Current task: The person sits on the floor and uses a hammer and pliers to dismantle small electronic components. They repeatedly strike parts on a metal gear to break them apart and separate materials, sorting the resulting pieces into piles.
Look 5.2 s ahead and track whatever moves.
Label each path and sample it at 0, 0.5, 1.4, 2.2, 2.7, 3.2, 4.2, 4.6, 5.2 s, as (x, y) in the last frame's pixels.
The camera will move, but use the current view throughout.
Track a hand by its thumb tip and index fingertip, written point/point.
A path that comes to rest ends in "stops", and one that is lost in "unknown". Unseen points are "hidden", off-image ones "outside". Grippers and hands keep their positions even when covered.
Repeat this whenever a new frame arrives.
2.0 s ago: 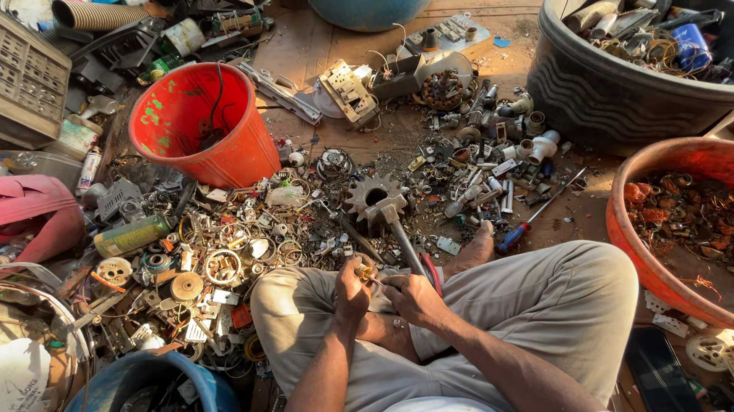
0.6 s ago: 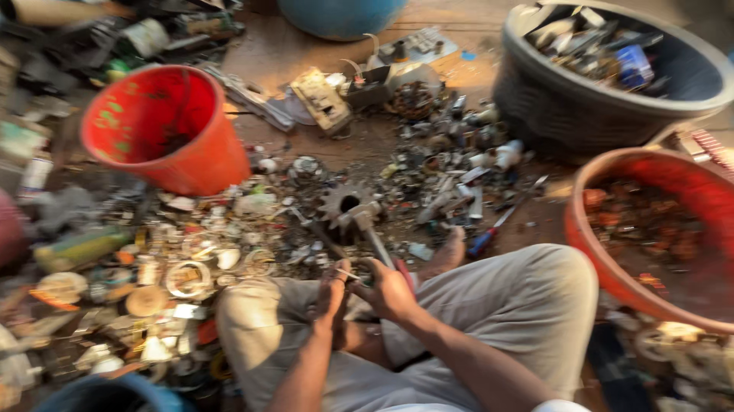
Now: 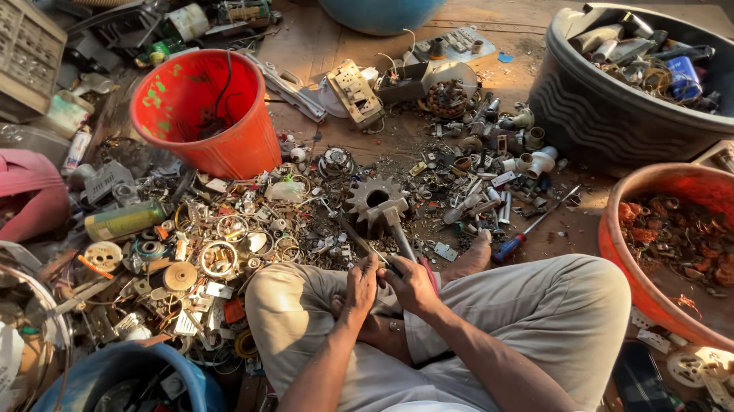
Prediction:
small green-handled screwdriver: (388, 264) (411, 248) (416, 245) hidden hidden hidden hidden hidden hidden
small brass component: (374, 262) (401, 252) (404, 247) (490, 201) hidden hidden hidden hidden hidden
small dark metal fitting: hidden hidden hidden hidden hidden hidden hidden (464, 133) (384, 219)
left hand: (372, 258)/(384, 262) (369, 252)/(368, 246) (366, 259)/(370, 249) (326, 230)/(320, 223) (335, 225)/(328, 219) (346, 210)/(339, 203) (353, 212)/(347, 207) (351, 211)/(346, 207) (377, 225)/(383, 211)
right hand: (382, 272)/(381, 259) (401, 260)/(400, 243) (408, 254)/(404, 240) (494, 212)/(488, 203) (508, 167)/(507, 172) (485, 237)/(486, 235) (463, 137)/(460, 131) (453, 141)/(459, 140) (389, 221)/(395, 208)

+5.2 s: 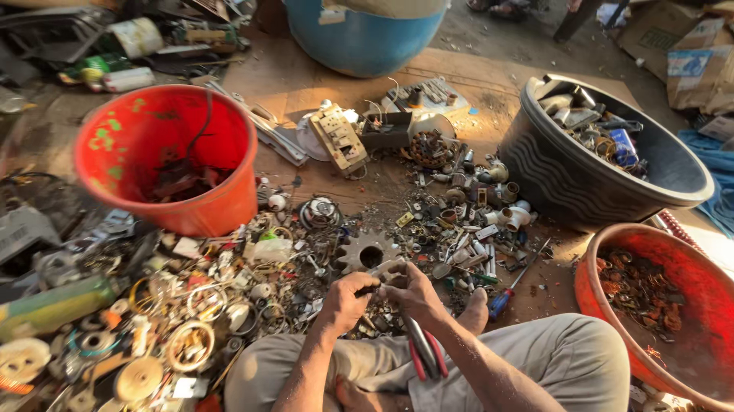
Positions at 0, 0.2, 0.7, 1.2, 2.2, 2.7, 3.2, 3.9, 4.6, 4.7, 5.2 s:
metal hammer: (411, 324) (411, 324) (396, 300) (397, 287) (379, 278) (382, 275) (384, 276) (393, 270) (369, 265) (378, 274) (395, 305)
small dark metal fitting: (376, 286) (369, 292) (351, 271) (350, 269) (346, 267) (347, 275) (349, 268) (347, 266) (340, 267) (341, 275) (349, 278)
left hand: (370, 294)/(376, 278) (364, 301)/(372, 287) (351, 274)/(347, 262) (355, 269)/(345, 250) (354, 274)/(342, 249) (348, 275)/(341, 251) (352, 276)/(343, 250) (346, 264)/(343, 262) (342, 269)/(338, 261) (342, 268)/(338, 258) (347, 272)/(349, 261)
right hand: (382, 288)/(386, 271) (376, 298)/(378, 278) (396, 300)/(391, 311) (388, 297)/(390, 293) (382, 290)/(389, 275) (384, 287)/(392, 277) (384, 294)/(392, 273) (391, 287)/(398, 273) (376, 287)/(384, 270) (379, 290)/(389, 273) (387, 314)/(394, 320)

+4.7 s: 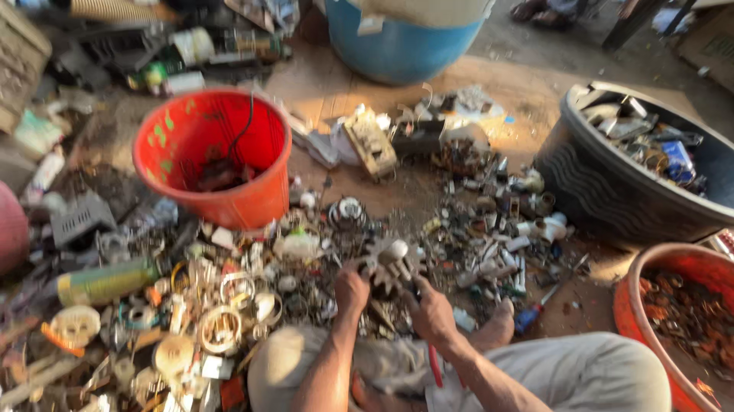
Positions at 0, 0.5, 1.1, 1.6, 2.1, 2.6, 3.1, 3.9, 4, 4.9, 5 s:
metal hammer: (403, 271) (418, 304) (413, 319) stops
small dark metal fitting: (366, 271) (373, 274) (393, 261) (399, 257) (428, 286) (506, 263) hidden hidden hidden hidden hidden
left hand: (367, 264)/(364, 254) (371, 268)/(375, 258) (345, 271)/(340, 261) (349, 270)/(336, 260) (354, 269)/(344, 260) (352, 270)/(341, 263) (353, 269)/(341, 262) (354, 261)/(348, 254) (354, 257)/(351, 254) (363, 258)/(354, 252) (364, 258)/(356, 252)
right hand: (403, 287)/(413, 271) (410, 312)/(416, 319) (397, 268)/(392, 256) (401, 277)/(399, 267) (427, 293)/(427, 280) (499, 273)/(500, 269) (513, 263)/(512, 250) (526, 250)/(530, 247) (517, 251)/(520, 251) (512, 245)/(506, 242) (514, 242)/(508, 240)

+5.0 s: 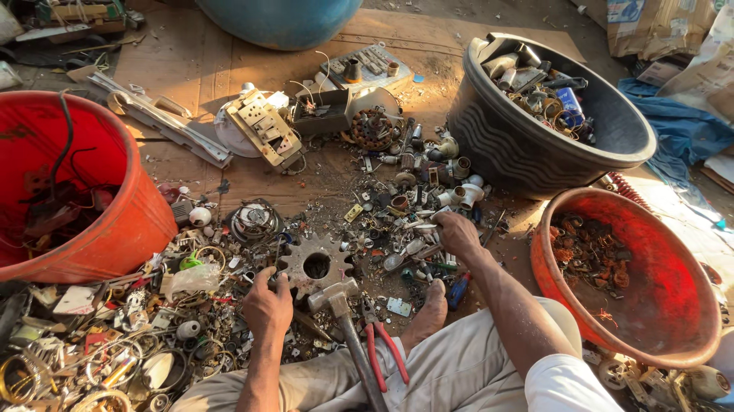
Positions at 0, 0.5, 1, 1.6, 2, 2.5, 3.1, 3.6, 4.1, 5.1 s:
thin copper wire piece with metal end: hidden hidden (416, 243) (431, 228) (370, 311) (363, 322) (372, 322) stops
left hand: (283, 275)/(272, 269) (282, 276)/(273, 269) (287, 278)/(277, 271) (285, 274)/(275, 267) (338, 319)/(336, 305) (340, 332)/(337, 333) (343, 337)/(336, 337) (329, 331)/(326, 326) (340, 328)/(348, 319) (358, 344)/(360, 342)
right hand: (441, 223)/(435, 221) (426, 231)/(430, 224) (428, 250)/(424, 244) (433, 231)/(434, 223) (384, 322)/(384, 317) (382, 343)/(380, 339) (399, 326)/(389, 303) (406, 331)/(395, 344) (410, 335)/(401, 351) (387, 333)/(383, 317)

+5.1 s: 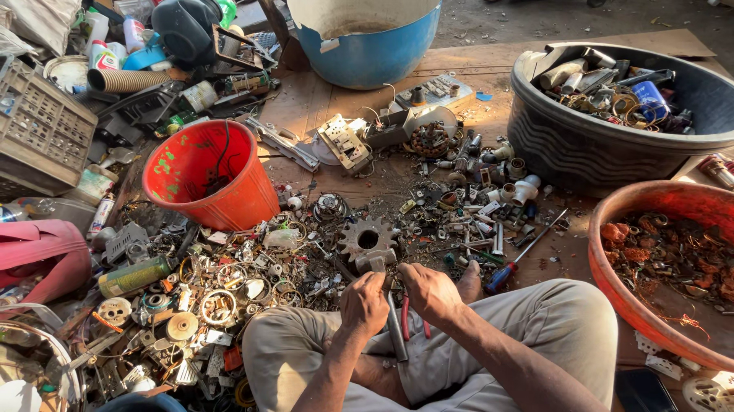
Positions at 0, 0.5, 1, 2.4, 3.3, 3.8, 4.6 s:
metal hammer: (390, 307) (390, 307) (390, 307) (381, 247) (367, 239) (356, 234) (362, 254)
thin copper wire piece with metal end: (391, 272) (393, 271) (388, 274) (358, 266) stops
left hand: (379, 285)/(381, 284) (386, 281)/(388, 275) (382, 292)/(380, 293) (356, 279)/(357, 283) (353, 275)/(354, 279) (353, 278)/(348, 276) (353, 283)/(343, 272)
right hand: (405, 283)/(403, 269) (406, 267)/(396, 269) (402, 273)/(391, 265) (380, 266)/(388, 256) (373, 253)/(379, 242) (363, 249)/(369, 238) (369, 264)/(377, 254)

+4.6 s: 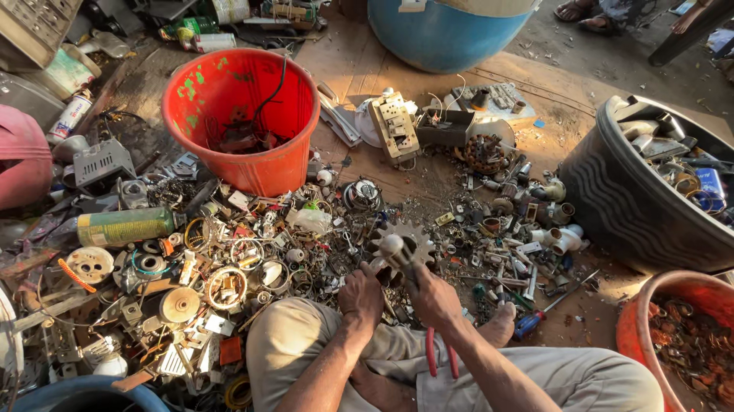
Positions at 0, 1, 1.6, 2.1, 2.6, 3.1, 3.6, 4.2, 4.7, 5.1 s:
metal hammer: (404, 263) (408, 261) (429, 256) (448, 246) (440, 246) (417, 255) (424, 264) (440, 333) (447, 317) (447, 317)
thin copper wire piece with metal end: (375, 265) (378, 264) (378, 265) (379, 263) (378, 262) (378, 261) (380, 268) (397, 299) (420, 327) (426, 344)
left hand: (368, 282)/(358, 265) (372, 284)/(358, 259) (372, 282)/(360, 260) (374, 280)/(359, 257) (372, 279)/(358, 261) (373, 284)/(361, 261) (366, 283)/(362, 262) (401, 305)/(401, 308) (413, 339)/(399, 343) (425, 355)/(413, 352)
right hand: (407, 275)/(415, 265) (410, 282)/(417, 265) (418, 274)/(426, 259) (440, 271)/(448, 252) (438, 268)/(446, 257) (417, 275)/(425, 265) (422, 280)/(431, 273) (441, 282)/(428, 280) (440, 300)/(437, 310) (428, 313)/(426, 318)

